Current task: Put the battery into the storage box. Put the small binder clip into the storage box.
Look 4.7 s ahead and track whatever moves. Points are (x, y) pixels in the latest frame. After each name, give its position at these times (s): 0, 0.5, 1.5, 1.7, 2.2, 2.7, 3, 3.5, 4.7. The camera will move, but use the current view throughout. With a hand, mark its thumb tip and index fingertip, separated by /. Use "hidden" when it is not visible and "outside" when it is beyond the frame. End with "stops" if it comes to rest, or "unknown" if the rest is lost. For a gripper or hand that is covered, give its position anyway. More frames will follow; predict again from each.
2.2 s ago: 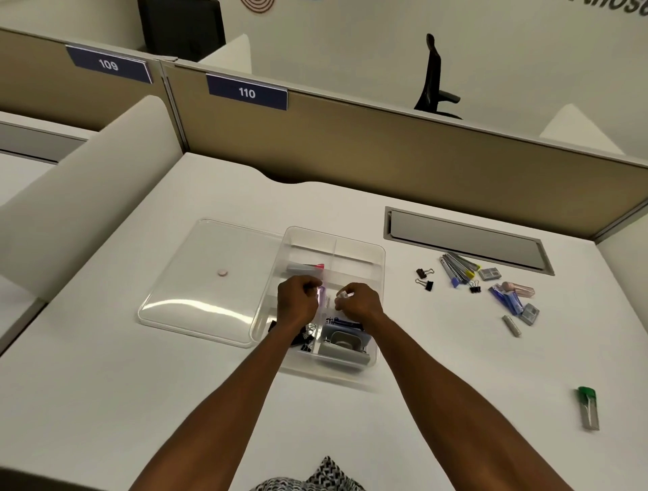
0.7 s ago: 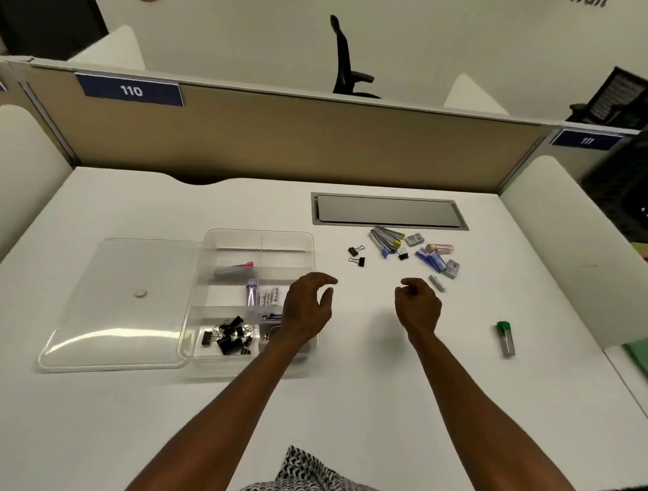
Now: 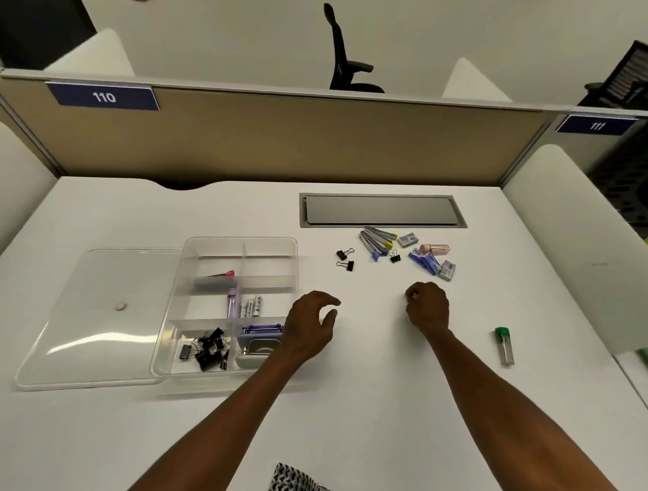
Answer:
white battery: (359, 291) (310, 293) (259, 305) (264, 306) stops
left hand: (333, 312)/(338, 303) (300, 295)/(305, 279) (242, 312)/(241, 297) (242, 312)/(242, 298) (272, 307)/(270, 295) (345, 289)/(347, 275) (349, 281)/(355, 265) (350, 275)/(351, 270) (352, 300)/(359, 291)
right hand: (414, 299)/(410, 293) (312, 293)/(311, 278) (257, 313)/(260, 292) (270, 297)/(266, 281) (372, 308)/(375, 295) (377, 306)/(389, 249) (377, 305)/(387, 253) (377, 305)/(386, 284) (380, 302)/(384, 293)

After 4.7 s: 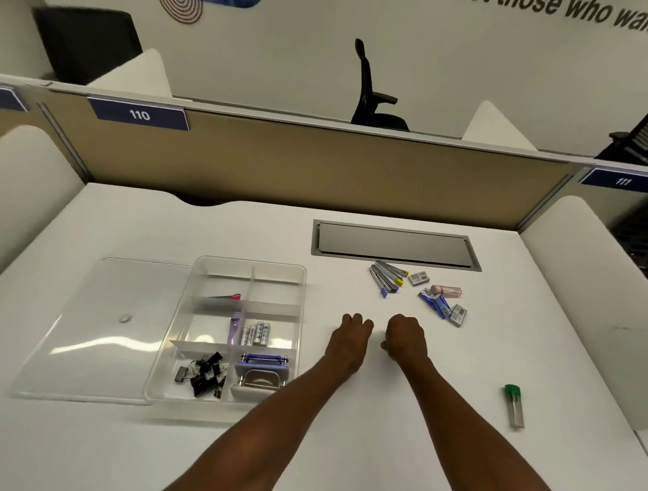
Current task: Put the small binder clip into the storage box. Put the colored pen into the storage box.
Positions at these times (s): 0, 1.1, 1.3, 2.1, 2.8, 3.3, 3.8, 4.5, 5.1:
yellow-capped grey pens: (393, 272) (393, 272) (393, 272) (393, 272) (393, 272) (393, 272) (393, 272) (387, 281) (362, 327)
blue-capped grey pens: (382, 281) (382, 281) (382, 281) (382, 281) (382, 281) (382, 281) (382, 281) (382, 296) (377, 333)
left hand: (356, 337)/(365, 329) (210, 325)/(242, 330) (152, 337)/(206, 332) (216, 378)/(219, 366) (255, 367)/(257, 359) (360, 356)/(362, 346) (377, 304)/(388, 284) (381, 299)/(383, 275) (368, 334)/(357, 318)
right hand: (385, 342)/(390, 333) (251, 334)/(225, 339) (229, 338)/(210, 346) (257, 349)/(237, 356) (364, 349)/(346, 348) (403, 370)/(420, 334) (402, 352)/(414, 291) (404, 344)/(414, 286) (372, 335)/(389, 330)

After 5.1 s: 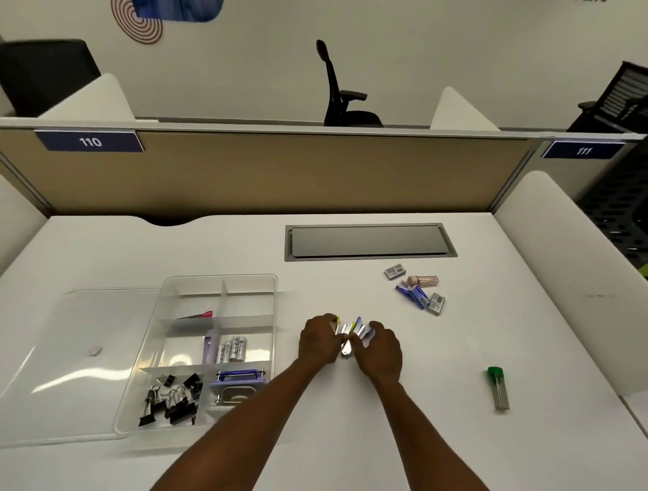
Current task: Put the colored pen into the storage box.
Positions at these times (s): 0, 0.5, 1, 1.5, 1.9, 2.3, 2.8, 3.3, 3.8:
yellow-capped grey pens: (339, 328) (337, 346) (271, 321) (191, 291) (201, 303) (197, 309) stops
blue-capped grey pens: (356, 332) (356, 346) (313, 334) (264, 340) (262, 340) (263, 339) (240, 326) (200, 296) (204, 290)
left hand: (346, 335)/(334, 320) (336, 351)/(332, 333) (279, 332)/(272, 315) (184, 300)/(192, 290) (198, 313)/(201, 297) (184, 312)/(196, 301) (225, 345)/(231, 336) (177, 314)/(179, 300) (181, 308)/(183, 279)
right hand: (350, 335)/(367, 327) (342, 353)/(362, 336) (300, 344)/(315, 326) (248, 359)/(259, 335) (245, 359)/(258, 337) (243, 357)/(258, 335) (222, 355)/(234, 329) (207, 384)/(214, 355) (202, 390)/(214, 361)

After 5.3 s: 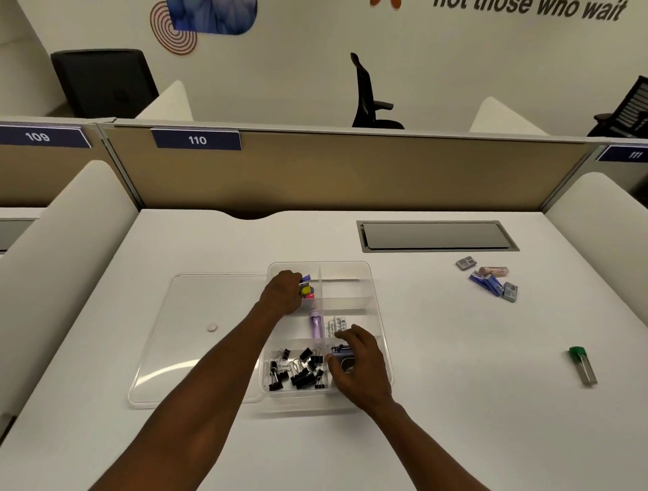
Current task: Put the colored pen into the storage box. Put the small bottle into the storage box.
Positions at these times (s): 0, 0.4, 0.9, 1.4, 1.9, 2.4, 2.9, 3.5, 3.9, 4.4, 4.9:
small green-capped bottle: (582, 365) (582, 365) (582, 365) (586, 359) (497, 327) (447, 311) (431, 313) (401, 314) (339, 310) (298, 307) (296, 320)
small pink bottle: (494, 271) (494, 271) (494, 271) (494, 271) (494, 271) (494, 271) (485, 274) (442, 277) (355, 309) (310, 308) (305, 321)
left hand: (298, 291)/(298, 283) (327, 289)/(331, 275) (431, 328)/(437, 316) (458, 351)/(461, 339) (479, 333)/(471, 319) (460, 309)/(449, 294) (441, 311)/(434, 296) (405, 309)/(397, 294) (338, 310)/(336, 291) (295, 313)/(294, 294) (293, 330)/(292, 312)
right hand: (329, 358)/(337, 334) (358, 343)/(364, 324) (452, 345)/(460, 327) (574, 369)/(592, 356) (498, 339)/(509, 324) (502, 288)/(498, 277) (493, 282)/(489, 271) (443, 271)/(444, 266) (361, 304)/(361, 292) (309, 307)/(310, 293) (309, 321)/(303, 309)

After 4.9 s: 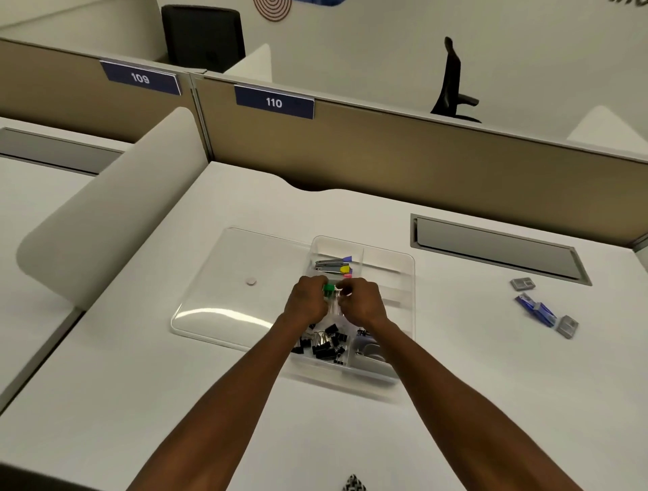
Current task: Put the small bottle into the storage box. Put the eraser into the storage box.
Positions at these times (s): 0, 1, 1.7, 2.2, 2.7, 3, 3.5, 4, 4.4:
blue and white eraser: (545, 315) (545, 315) (545, 315) (545, 315) (545, 312) (507, 300) (470, 299) (411, 272) (375, 267)
blue and white eraser: (526, 303) (526, 303) (526, 303) (526, 303) (526, 303) (526, 303) (525, 302) (453, 274) (389, 266)
left hand: (325, 303)/(327, 286) (324, 303)/(326, 292) (403, 303)/(405, 292) (470, 321)/(473, 310) (478, 324)/(480, 313) (505, 324)/(503, 284) (487, 315)/(479, 285) (424, 285)/(415, 260) (386, 282)/(376, 254)
right hand: (342, 298)/(338, 286) (342, 297)/(334, 283) (434, 306)/(436, 289) (528, 327)/(541, 305) (548, 318)/(558, 309) (511, 305)/(513, 300) (526, 306)/(534, 296) (460, 277)/(461, 265) (396, 267)/(395, 255)

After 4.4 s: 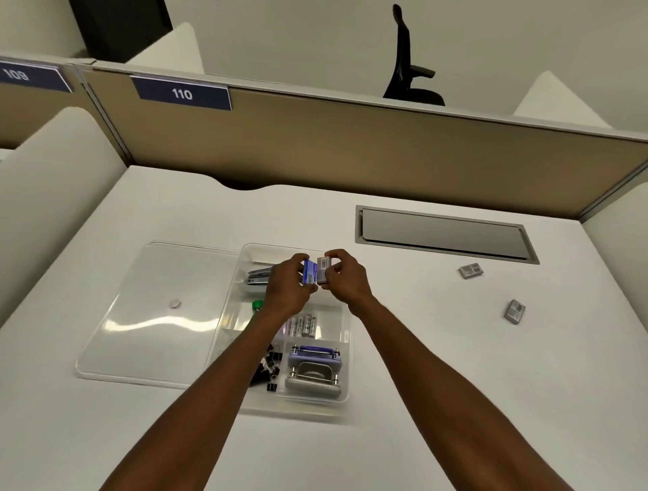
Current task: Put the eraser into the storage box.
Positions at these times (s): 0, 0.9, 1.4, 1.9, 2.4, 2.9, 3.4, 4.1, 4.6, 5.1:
blue and white eraser: (324, 269) (316, 275) (321, 284) (321, 284) (321, 284) (321, 284) (321, 284) (321, 284) hidden hidden
grey-backed wrapped eraser: (514, 312) (514, 312) (514, 312) (509, 311) (504, 310) (488, 318) (487, 320) (497, 316) (379, 286) (342, 273)
grey-backed wrapped eraser: (471, 270) (471, 270) (471, 270) (471, 270) (471, 270) (471, 270) (468, 284) (436, 309) (345, 284) (329, 270)
left hand: (318, 290)/(306, 260) (305, 285)/(309, 268) (317, 283)/(310, 285) (315, 287)/(309, 288) (386, 284)/(382, 277) (463, 294)/(466, 271) (464, 288)/(467, 278) (438, 314)/(437, 302) (343, 285)/(345, 269) (327, 270)/(324, 259)
right hand: (327, 273)/(327, 258) (321, 282)/(322, 263) (424, 291)/(422, 281) (481, 311)/(492, 300) (488, 324)/(498, 318) (489, 324)/(509, 314) (487, 323)/(505, 316) (502, 329)/(510, 315) (389, 292)/(389, 279) (343, 277)/(350, 264)

